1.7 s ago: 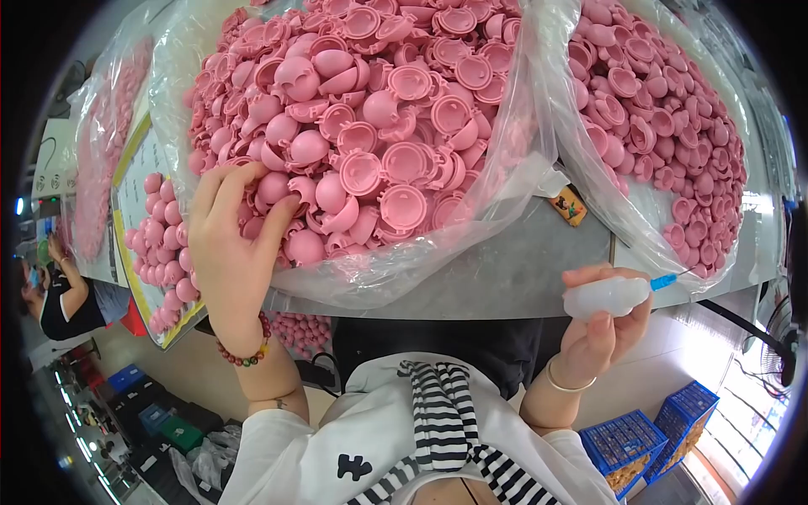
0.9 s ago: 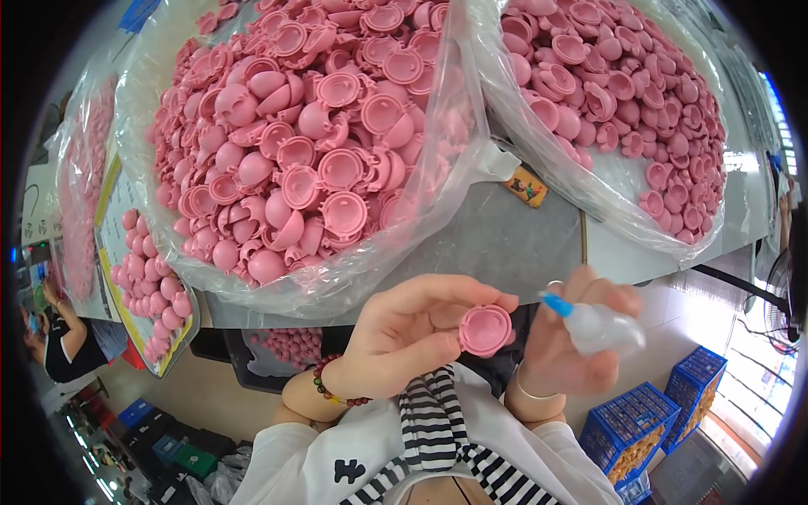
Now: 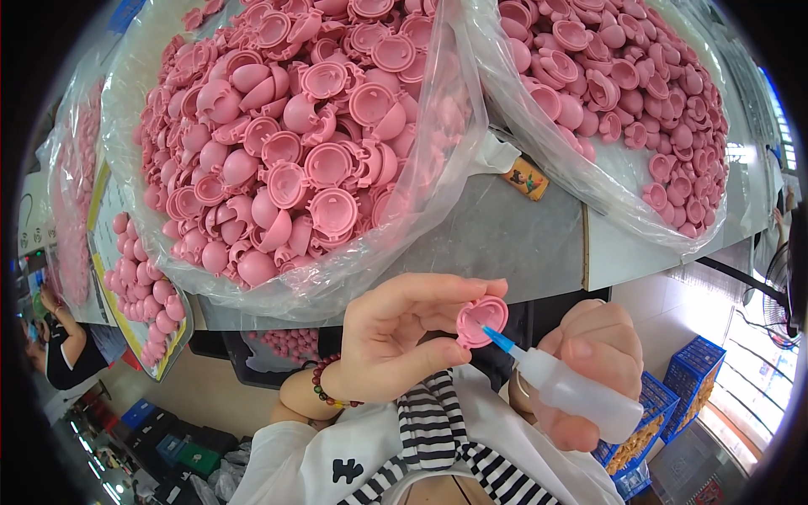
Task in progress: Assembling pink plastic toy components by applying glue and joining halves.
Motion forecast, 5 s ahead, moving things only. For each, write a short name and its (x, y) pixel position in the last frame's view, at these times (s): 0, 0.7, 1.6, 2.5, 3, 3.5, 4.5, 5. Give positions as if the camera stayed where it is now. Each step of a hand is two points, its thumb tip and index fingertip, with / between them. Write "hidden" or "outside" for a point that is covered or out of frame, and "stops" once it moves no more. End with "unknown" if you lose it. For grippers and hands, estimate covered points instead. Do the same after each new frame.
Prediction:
glue bottle with blue nozzle: (574, 391) (593, 376) (495, 206) (495, 206) (495, 206) (495, 206) (599, 275) (580, 281)
pink outer half-shell: (481, 321) (467, 311) (477, 323) (473, 306) (485, 314) (474, 307) (236, 370) hidden
small pink toy half: hidden hidden hidden (542, 259) (496, 320) (482, 313) hidden hidden
left hand: (461, 353)/(475, 281) (463, 337)/(463, 291) (460, 360)/(474, 276) (464, 353)/(464, 271) (483, 357)/(491, 286) (482, 344)/(482, 283) (250, 368)/(251, 343) (231, 283)/(207, 249)
right hand: (567, 474)/(572, 347) (593, 450)/(609, 328) (657, 188)/(664, 175) (536, 284)/(551, 241) (488, 330)/(504, 298) (486, 316)/(499, 317) (591, 287)/(595, 242) (562, 294)/(580, 249)

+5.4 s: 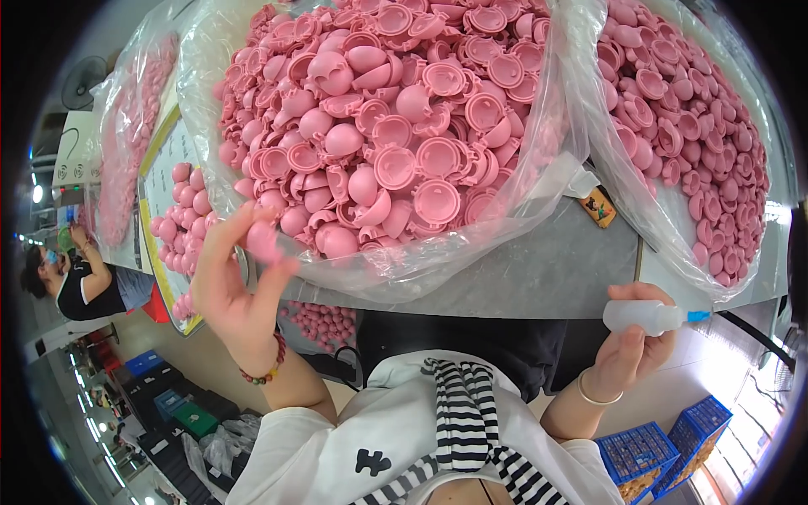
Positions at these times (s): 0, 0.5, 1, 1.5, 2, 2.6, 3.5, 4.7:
glue bottle with blue nozzle: (645, 317) (639, 411) (612, 409) (631, 395) (644, 396) (561, 230) stops
pink outer half-shell: (264, 241) (540, 339) (540, 329) (542, 332) (541, 323) (520, 342) (542, 317) (533, 332)
small pink toy half: hidden hidden hidden hidden hidden hidden (595, 297) (543, 338)
left hand: (299, 256)/(267, 224) (519, 377)/(530, 301) (514, 358)/(543, 296) (520, 371)/(538, 299) (520, 352)/(540, 289) (492, 372)/(521, 311) (532, 350)/(540, 290) (533, 375)/(553, 309)
right hand: (637, 329)/(647, 283) (605, 479)/(627, 385) (583, 480)/(604, 367) (608, 468)/(628, 348) (627, 460)/(646, 363) (702, 241)/(728, 237) (593, 311)/(610, 277) (532, 355)/(555, 345)

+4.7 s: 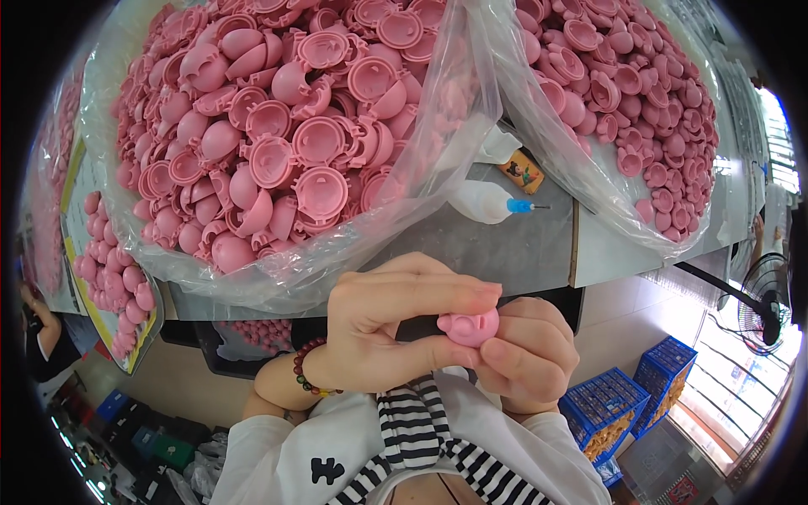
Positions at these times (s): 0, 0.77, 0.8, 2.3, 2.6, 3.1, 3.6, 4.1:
glue bottle with blue nozzle: (482, 202) (548, 241) (550, 242) (582, 243) (567, 266) (568, 283) (563, 291) (556, 313)
pink outer half-shell: (462, 322) (424, 341) (424, 345) hidden hidden hidden hidden hidden
left hand: (469, 370)/(480, 296) (398, 381)/(447, 316) (402, 386)/(448, 319) (113, 248)/(95, 233) (185, 244)/(166, 214) (159, 213)/(150, 198) (179, 225)/(154, 220) (157, 254)/(145, 237)
right hand: (466, 346)/(488, 337) (519, 249)/(534, 220) (522, 250)/(538, 218) (563, 244)/(580, 222) (547, 269)/(566, 242) (547, 288)/(566, 256) (537, 297)/(557, 261) (528, 323)/(543, 277)

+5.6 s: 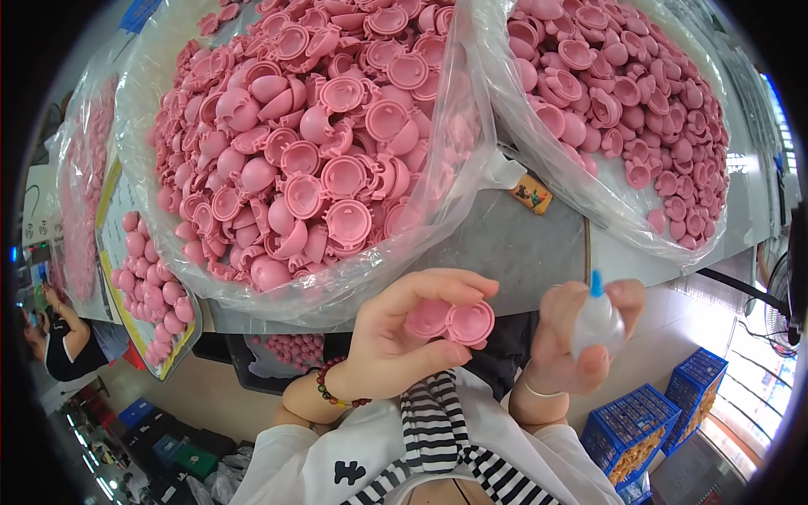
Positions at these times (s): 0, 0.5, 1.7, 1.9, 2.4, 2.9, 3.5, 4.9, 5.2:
glue bottle with blue nozzle: (596, 323) (569, 393) (593, 376) (577, 250) (481, 219) stops
pink outer half-shell: (470, 322) (479, 322) (472, 317) (466, 310) (477, 357) (462, 363) (474, 313) (496, 328) (485, 333)
pink outer half-shell: (428, 317) (430, 330) hidden hidden (435, 348) (421, 343) (417, 327) (447, 331) (446, 335)
small pink toy half: hidden hidden hidden hidden hidden (655, 219) (495, 267) (505, 330) (494, 335)
left hand: (469, 355)/(471, 288) (464, 351)/(474, 290) (464, 341)/(472, 301) (449, 324)/(460, 294) (452, 362)/(486, 313) (424, 364)/(491, 323) (461, 350)/(459, 270) (495, 369)/(507, 306) (491, 377)/(495, 311)
right hand: (599, 352)/(610, 279) (550, 461)/(551, 357) (581, 446)/(586, 343) (565, 262)/(593, 232) (673, 211)/(681, 195) (654, 224)/(666, 207) (544, 290)/(549, 254) (494, 343)/(518, 330) (488, 352)/(510, 343)

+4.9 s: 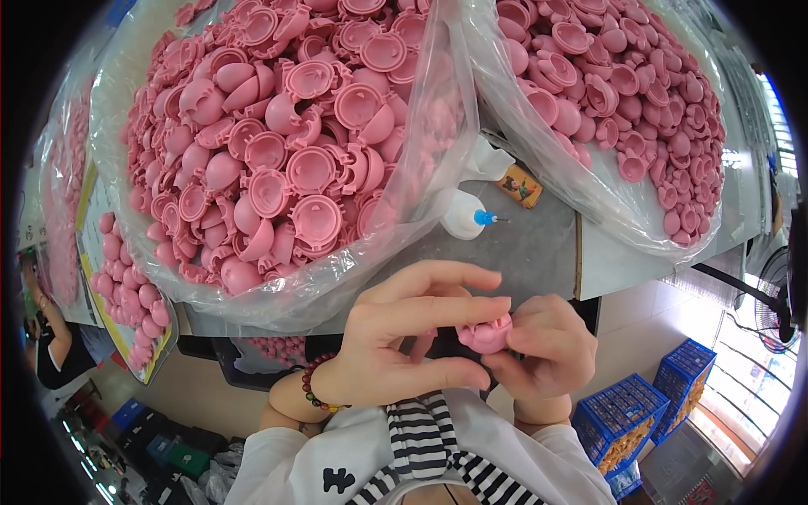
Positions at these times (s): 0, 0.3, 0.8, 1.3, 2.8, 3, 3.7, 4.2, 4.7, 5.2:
glue bottle with blue nozzle: (462, 213) (462, 213) (462, 213) (462, 213) (545, 361) (545, 332) (548, 417) (558, 408) (554, 398) (542, 231)
pink outer half-shell: (480, 332) (468, 338) (470, 362) (466, 357) hidden hidden hidden hidden hidden hidden
pink outer half-shell: (427, 336) (425, 340) (423, 349) (425, 343) (426, 336) (454, 327) (455, 331) (457, 333) (444, 325) (420, 315)
small pink toy half: (489, 337) (477, 343) (478, 370) hidden hidden hidden hidden hidden hidden hidden
left hand: (479, 376)/(491, 309) (475, 383)/(478, 314) (464, 415)/(478, 344) (444, 382)/(488, 330) (447, 381)/(452, 304) (449, 364)/(472, 287) (432, 360)/(443, 294) (435, 362)/(446, 299) (441, 347)/(441, 298) (422, 332)/(414, 293)
right hand: (478, 347)/(503, 334) (471, 356)/(495, 349) (454, 389)/(490, 312) (456, 389)/(489, 326) (570, 399)/(533, 318) (579, 362)/(553, 264) (536, 501)/(541, 382) (543, 494)/(545, 366) (535, 481)/(546, 357) (526, 247)/(563, 212)

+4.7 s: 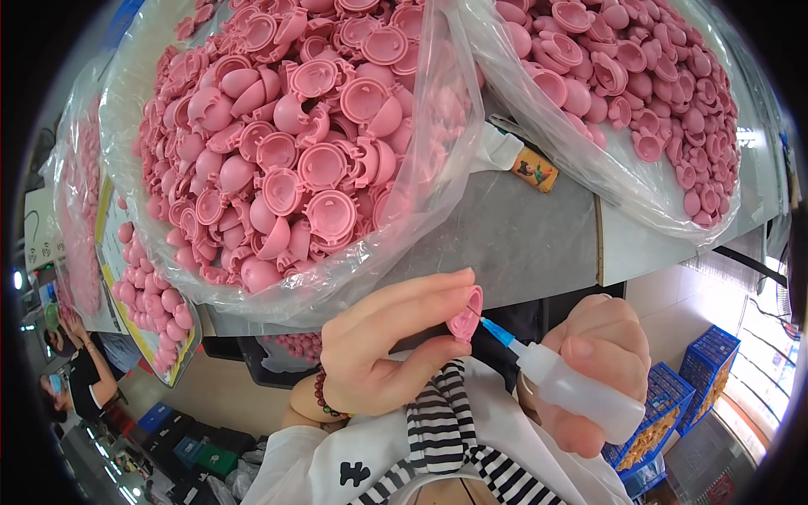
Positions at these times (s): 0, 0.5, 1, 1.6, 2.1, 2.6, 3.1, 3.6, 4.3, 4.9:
glue bottle with blue nozzle: (577, 389) (562, 216) (525, 202) (525, 202) (525, 202) (525, 202) (525, 202) (525, 202) (521, 205) (587, 263)
pink outer half-shell: (466, 316) (442, 306) (475, 351) (466, 323) (484, 315) (483, 314) (490, 324) (473, 331) (434, 340) (131, 290)
small pink toy half: hidden hidden hidden (645, 208) (558, 246) (570, 293) (503, 329) (483, 336) hidden hidden
left hand: (463, 339)/(462, 288) (444, 324)/(434, 284) (448, 341)/(500, 298) (428, 338)/(465, 248) (438, 319)/(494, 249) (474, 358)/(475, 280) (485, 370)/(488, 289) (483, 376)/(483, 303) (377, 378)/(472, 321) (154, 292)/(134, 276)
right hand: (556, 476)/(570, 346) (547, 234)/(582, 196) (659, 192)/(686, 168) (644, 215)/(651, 188) (568, 246)/(566, 226) (552, 302)/(577, 265) (495, 331)/(513, 311) (482, 354)/(501, 344) (500, 234)/(537, 185) (584, 278)/(580, 229)

